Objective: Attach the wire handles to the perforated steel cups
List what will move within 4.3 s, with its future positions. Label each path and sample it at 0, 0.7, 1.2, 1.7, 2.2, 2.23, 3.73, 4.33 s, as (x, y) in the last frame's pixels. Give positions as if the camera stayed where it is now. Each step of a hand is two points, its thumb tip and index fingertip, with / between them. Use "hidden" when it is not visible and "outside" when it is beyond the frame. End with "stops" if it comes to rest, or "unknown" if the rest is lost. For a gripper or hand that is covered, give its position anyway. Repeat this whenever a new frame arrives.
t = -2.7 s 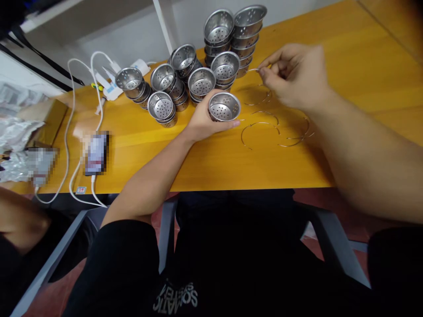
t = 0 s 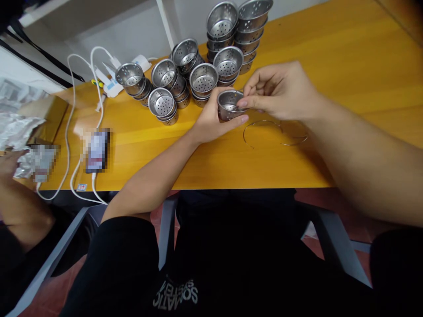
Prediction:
perforated steel cup: (231, 104) (230, 102) (230, 102) (233, 100) (146, 49) (146, 50) (150, 67) (150, 67)
left hand: (243, 120)/(234, 89) (242, 116)/(231, 83) (241, 117)/(233, 82) (247, 115)/(234, 79) (158, 73)/(127, 23) (159, 72)/(132, 29) (205, 80)/(203, 68) (241, 121)/(222, 128)
right hand: (240, 109)/(242, 101) (246, 92)/(241, 96) (244, 111)/(233, 109) (251, 99)/(244, 78) (257, 87)/(252, 72) (256, 86)/(250, 73) (251, 82)/(244, 87) (265, 66)/(269, 40)

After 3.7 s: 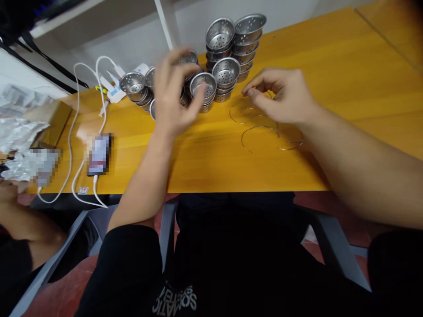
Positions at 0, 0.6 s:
left hand: (205, 89)/(203, 78) (240, 126)/(221, 133)
right hand: (249, 91)/(242, 95) (261, 75)/(265, 53)

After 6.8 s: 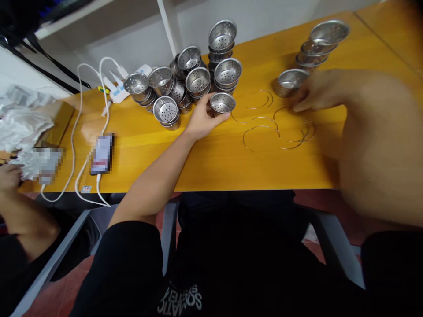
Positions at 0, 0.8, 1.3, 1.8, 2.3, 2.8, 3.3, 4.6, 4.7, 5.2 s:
curved wire handle: hidden (271, 91) (255, 83) (253, 78) (248, 84) (239, 98) (238, 99) (235, 107) stops
left hand: (232, 116)/(219, 98) (233, 115)/(222, 91) (234, 120)/(225, 92) (235, 120)/(225, 90) (237, 121)/(225, 92) (240, 123)/(226, 96) (245, 123)/(227, 95) (240, 125)/(230, 97) (240, 125)/(230, 97) (239, 123)/(227, 95)

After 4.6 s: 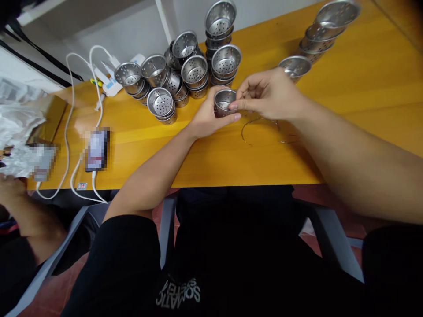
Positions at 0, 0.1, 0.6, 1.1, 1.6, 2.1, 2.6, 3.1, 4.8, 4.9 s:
perforated steel cup: (225, 101) (225, 101) (225, 101) (225, 101) (222, 83) (197, 47) (194, 60) stops
perforated steel cup: (295, 68) (295, 68) (295, 68) (295, 68) (295, 68) (295, 68) (295, 68) (295, 68) (289, 67) (287, 71)
curved wire handle: (233, 99) (233, 99) (235, 95) (228, 98) (222, 80) hidden hidden hidden hidden hidden
left hand: (238, 118)/(228, 88) (238, 118)/(228, 88) (237, 116)/(224, 87) (235, 115)/(225, 84) (235, 98)/(222, 65) (199, 74)/(206, 71) (192, 77)/(200, 70) (190, 77)/(206, 63) (243, 115)/(236, 120) (240, 114)/(233, 121)
right hand: (236, 111)/(237, 99) (234, 111)/(236, 100) (240, 97)/(233, 96) (235, 114)/(226, 106) (239, 102)/(234, 77) (243, 88)/(235, 74) (241, 91)/(233, 83) (244, 92)/(239, 80) (273, 73)/(279, 61) (268, 81)/(274, 70)

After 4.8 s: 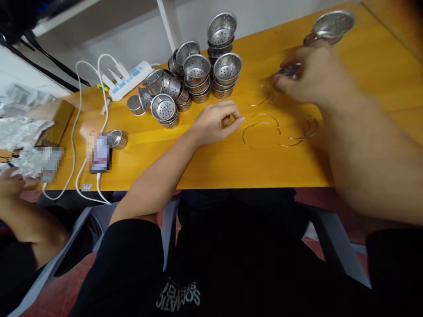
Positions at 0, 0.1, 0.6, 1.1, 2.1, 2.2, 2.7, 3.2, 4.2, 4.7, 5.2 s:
perforated steel cup: (290, 73) (287, 77) (285, 60) (232, 104) (232, 104) (232, 104) (230, 104) (225, 102) (222, 103) (223, 100) (223, 104)
curved wire handle: (270, 94) (270, 94) (270, 94) (268, 99) (264, 107) (260, 110) (261, 113) (266, 90) (269, 63) (262, 69) (254, 77)
left hand: (244, 119)/(238, 124) (242, 119)/(234, 125) (236, 119)/(236, 114) (238, 115)/(230, 87) (235, 119)/(228, 89) (236, 119)/(228, 89) (236, 119)/(226, 89) (235, 118)/(224, 87) (235, 117)/(225, 87) (229, 114)/(223, 77) (237, 119)/(228, 85)
right hand: (273, 79)/(279, 68) (268, 86)/(275, 76) (271, 75)/(273, 73) (242, 107)/(240, 105) (269, 110)/(272, 101) (267, 113)/(271, 104) (262, 114)/(270, 105) (260, 90)/(257, 88) (272, 70)/(267, 57) (267, 81)/(267, 67) (257, 83)/(256, 75)

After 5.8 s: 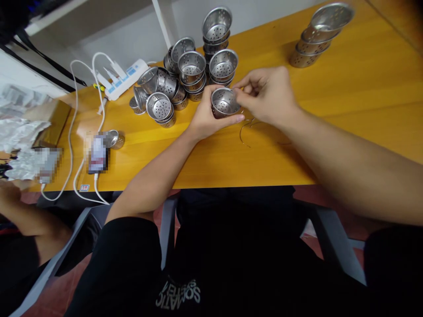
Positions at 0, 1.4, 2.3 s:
curved wire handle: (235, 91) (233, 100) (232, 94)
left hand: (240, 117)/(224, 80) (237, 115)/(227, 89) (234, 112)/(222, 86)
right hand: (233, 91)/(231, 94) (238, 112)/(233, 100) (235, 99)/(232, 93)

